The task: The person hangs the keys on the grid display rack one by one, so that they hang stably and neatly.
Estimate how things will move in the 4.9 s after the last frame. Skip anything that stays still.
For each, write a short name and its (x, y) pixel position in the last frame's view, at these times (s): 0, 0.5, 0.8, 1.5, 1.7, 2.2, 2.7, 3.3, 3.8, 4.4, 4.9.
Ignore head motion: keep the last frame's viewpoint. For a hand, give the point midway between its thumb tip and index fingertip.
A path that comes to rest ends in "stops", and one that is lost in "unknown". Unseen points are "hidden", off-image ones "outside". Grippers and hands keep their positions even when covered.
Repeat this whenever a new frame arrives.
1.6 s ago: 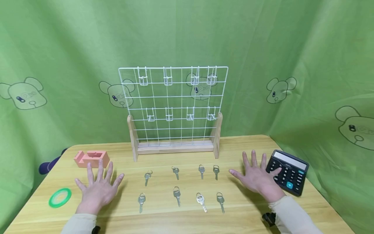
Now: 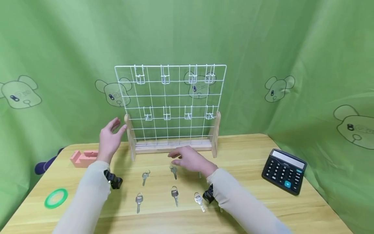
silver key with ring: (145, 177) (145, 177) (145, 177) (145, 177) (145, 177) (145, 178) (147, 172) (146, 166) (147, 156) (148, 144) (149, 132)
right hand: (180, 158) (170, 162) (164, 163) (157, 170) (157, 171) (156, 170) (154, 167) (154, 158) (155, 149) (157, 135) (158, 123)

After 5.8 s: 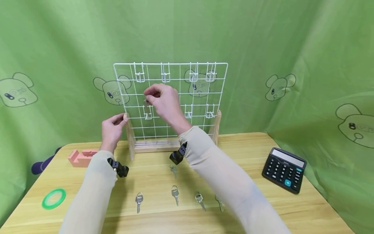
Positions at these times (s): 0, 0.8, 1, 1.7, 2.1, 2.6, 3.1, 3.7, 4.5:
silver key with ring: (147, 105) (141, 84) stops
right hand: (155, 96) (150, 74) (149, 73) (150, 77) (158, 89) (169, 114) (179, 135) (181, 153) (181, 163)

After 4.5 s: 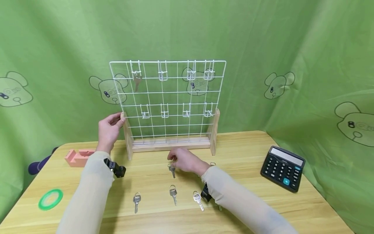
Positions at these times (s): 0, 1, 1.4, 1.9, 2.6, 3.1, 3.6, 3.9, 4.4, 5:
silver key with ring: (172, 170) (171, 168) (170, 162) (169, 160) (170, 147) (171, 142) (170, 132) (171, 128) (169, 114) (168, 100)
right hand: (179, 162) (179, 160) (179, 155) (177, 152) (179, 139) (180, 134) (179, 125) (179, 119) (178, 105) (176, 91)

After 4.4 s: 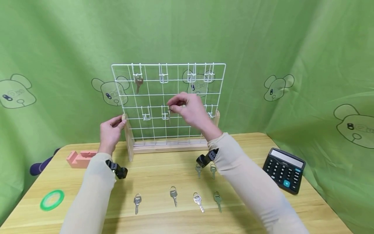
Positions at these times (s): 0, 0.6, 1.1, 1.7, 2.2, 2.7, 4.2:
silver key with ring: (169, 116) (168, 101) (167, 92) (165, 85) stops
right hand: (179, 107) (177, 93) (177, 83) (175, 75) (176, 79) (183, 97) (205, 144)

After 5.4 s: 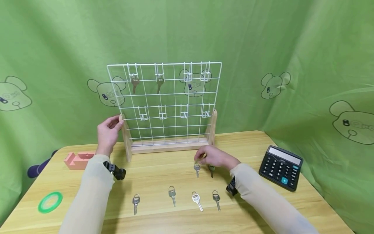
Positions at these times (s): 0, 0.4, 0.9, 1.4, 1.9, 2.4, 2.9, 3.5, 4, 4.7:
silver key with ring: (197, 169) (197, 169) (198, 170) (195, 170) (194, 163) (192, 157) (192, 153) (192, 143) (192, 137) (191, 122)
right hand: (207, 161) (205, 162) (207, 164) (206, 162) (203, 156) (202, 151) (202, 145) (202, 137) (202, 130) (201, 115)

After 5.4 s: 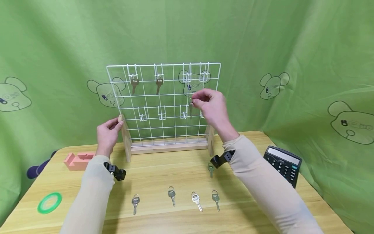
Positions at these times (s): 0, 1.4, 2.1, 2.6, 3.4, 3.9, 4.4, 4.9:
silver key with ring: (191, 108) (189, 84) stops
right hand: (202, 100) (201, 75) (205, 86) (209, 106) (207, 122) (211, 134) (217, 146) (220, 155)

